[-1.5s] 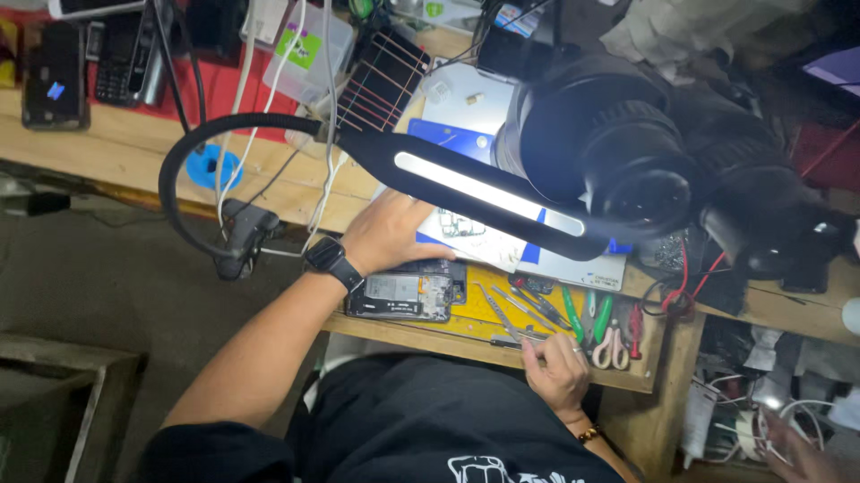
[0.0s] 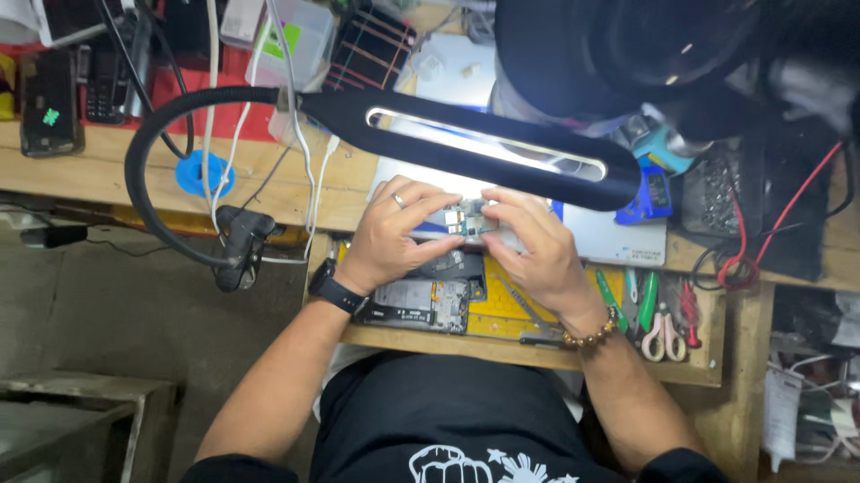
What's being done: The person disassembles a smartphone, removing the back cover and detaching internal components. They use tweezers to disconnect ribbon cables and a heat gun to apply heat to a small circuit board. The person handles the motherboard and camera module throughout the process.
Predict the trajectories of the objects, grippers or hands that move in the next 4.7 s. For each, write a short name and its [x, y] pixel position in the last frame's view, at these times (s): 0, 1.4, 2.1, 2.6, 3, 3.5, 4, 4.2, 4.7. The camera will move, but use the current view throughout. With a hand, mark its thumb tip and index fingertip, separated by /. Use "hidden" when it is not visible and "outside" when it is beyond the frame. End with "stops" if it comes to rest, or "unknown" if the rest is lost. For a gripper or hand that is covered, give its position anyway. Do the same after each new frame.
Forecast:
small blue phone motherboard: [469, 219] [459, 269] [454, 242] [431, 280] [445, 279] [446, 280] [450, 272] stops
left hand: [456, 237]/[456, 195] [455, 283]/[459, 261] [449, 246]/[454, 227] [432, 283]/[427, 266] [442, 288]/[440, 269] [445, 291]/[443, 268] [446, 288]/[448, 263] [442, 287]/[446, 272] [440, 285]/[445, 270]
right hand: [486, 242]/[488, 212] [471, 268]/[472, 258] [466, 239]/[470, 233] [472, 274]/[464, 260] [462, 277]/[462, 264] [458, 282]/[460, 270] [458, 285]/[455, 272] stops

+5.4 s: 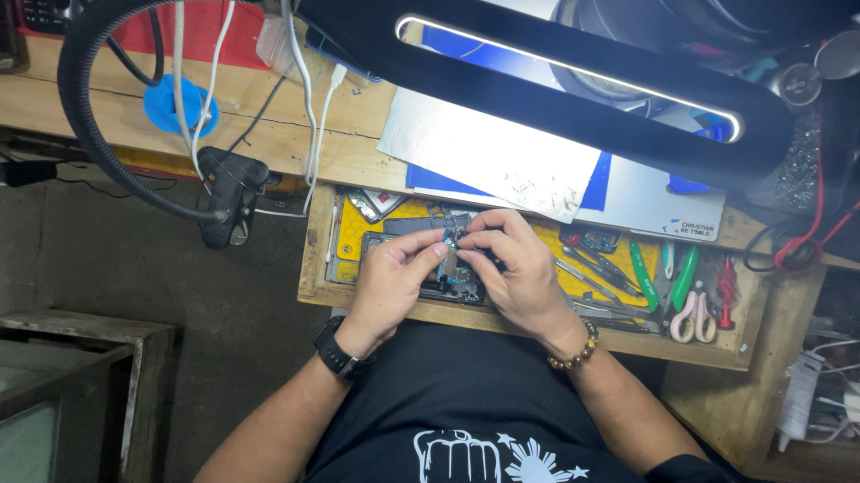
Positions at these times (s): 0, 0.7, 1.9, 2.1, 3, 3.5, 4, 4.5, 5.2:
right hand: [463, 255]/[466, 244] [463, 261]/[468, 250] [455, 256]/[461, 247] [454, 255]/[459, 246] [459, 259]/[462, 249] [468, 259]/[464, 245] [471, 258]/[468, 245] [476, 256]/[478, 231] [488, 253]/[485, 228]

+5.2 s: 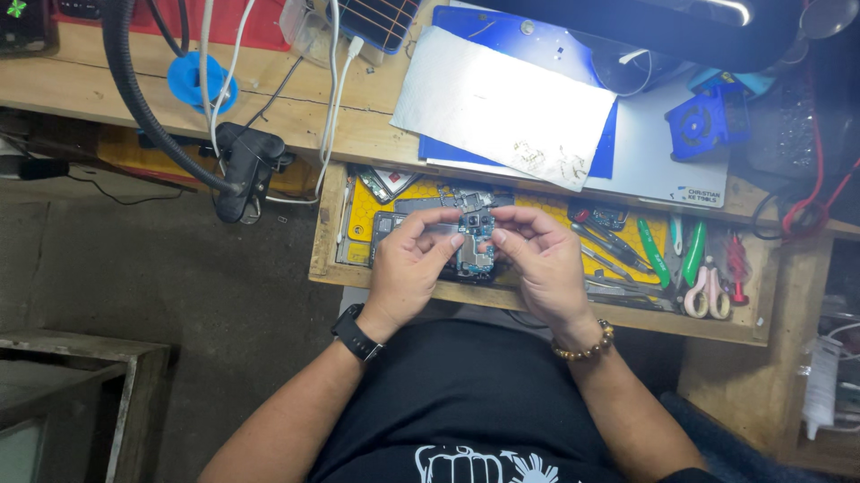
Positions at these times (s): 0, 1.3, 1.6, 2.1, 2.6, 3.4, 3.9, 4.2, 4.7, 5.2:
small blue phone motherboard: [474, 241] [461, 225] [458, 210] [439, 211] [449, 222] [449, 225] [452, 229] [451, 229] [447, 213] [461, 222]
left hand: [456, 241]/[458, 216] [447, 232]/[464, 219] [445, 212]/[461, 204] [418, 209]/[434, 204] [439, 224]/[451, 211] [438, 224]/[456, 214] [443, 228]/[459, 219] [443, 228]/[458, 220] [428, 215]/[448, 212] [443, 230]/[458, 213]
right hand: [499, 235]/[494, 213] [482, 234]/[482, 222] [481, 215]/[480, 208] [495, 215]/[490, 204] [470, 237]/[473, 223] [470, 239]/[472, 228] [470, 241]/[473, 229] [473, 242]/[476, 233] [490, 225]/[493, 218] [492, 220]/[482, 212]

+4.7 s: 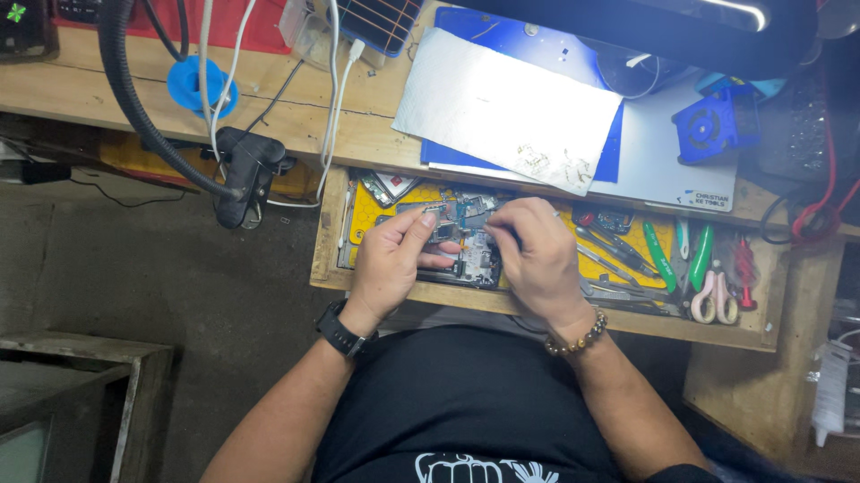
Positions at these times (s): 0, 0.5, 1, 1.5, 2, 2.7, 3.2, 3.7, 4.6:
small blue phone motherboard: [449, 215] [463, 224] [461, 240] [455, 241] [457, 239] [449, 226] [454, 228] [460, 235] [461, 237]
left hand: [429, 217]/[450, 213] [444, 232]/[459, 215] [458, 267]/[458, 206] [453, 248]/[456, 218] [455, 248]/[455, 218] [451, 237]/[446, 214] [452, 242]/[447, 222] [456, 252]/[457, 227] [459, 259]/[459, 228]
right hand: [492, 227]/[495, 220] [494, 222]/[484, 214] [493, 232]/[492, 217] [477, 240]/[478, 230] [477, 240]/[483, 234] [499, 213]/[500, 205] [467, 237]/[473, 225] [471, 231]/[475, 223] [474, 229]/[474, 224]

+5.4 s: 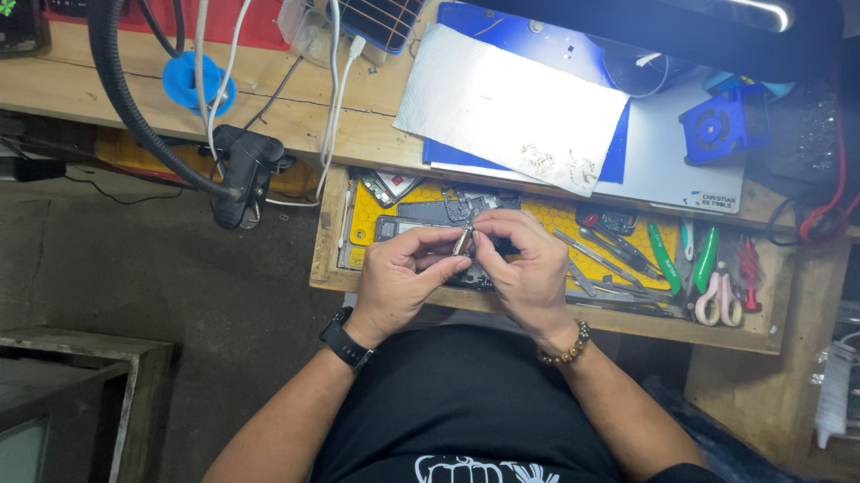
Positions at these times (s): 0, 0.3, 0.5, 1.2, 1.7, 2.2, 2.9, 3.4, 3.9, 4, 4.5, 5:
small blue phone motherboard: [464, 240] [466, 236] [467, 235] [467, 238] [467, 239] [447, 221] [449, 226] [463, 228] [486, 233] [510, 220] [568, 116] [568, 116]
left hand: [462, 262]/[462, 229] [453, 254]/[459, 230] [453, 254]/[459, 230] [452, 256]/[460, 233] [452, 255]/[459, 235] [435, 231]/[440, 211] [428, 223]/[441, 205] [434, 229]/[452, 214] [470, 267]/[473, 202] [489, 249]/[499, 188] [523, 143]/[513, 98] [517, 137]/[517, 79]
right hand: [477, 236]/[479, 228] [477, 239]/[482, 231] [476, 241]/[482, 232] [477, 241]/[480, 237] [477, 244]/[483, 241] [506, 221]/[510, 214] [493, 232]/[489, 208] [488, 238]/[486, 227] [518, 227]/[501, 213] [536, 206]/[520, 191] [567, 183]/[595, 143] [547, 177]/[584, 130]

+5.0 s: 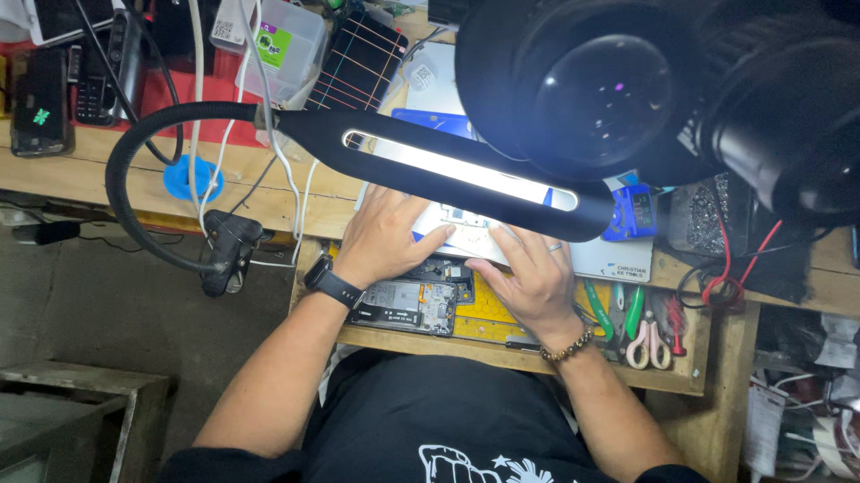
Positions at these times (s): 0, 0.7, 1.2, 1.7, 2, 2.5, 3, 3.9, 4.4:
black heat gun with metal nozzle: hidden hidden hidden hidden hidden hidden [187, 354] [368, 211] [368, 215]
straight silver tweezers: [534, 323] [534, 323] [538, 302] [545, 305] [546, 310] [545, 330] [555, 320] [551, 303] [550, 303]
left hand: [446, 230]/[444, 186] [442, 227]/[444, 189] [454, 334]/[448, 273] unknown
right hand: [471, 261]/[495, 227] [569, 294]/[574, 287] [565, 319]/[572, 309] [567, 316]/[575, 306] [567, 322]/[576, 311] [562, 345]/[570, 337] [572, 331]/[578, 322] [572, 317]/[576, 311] [571, 317]/[575, 309]

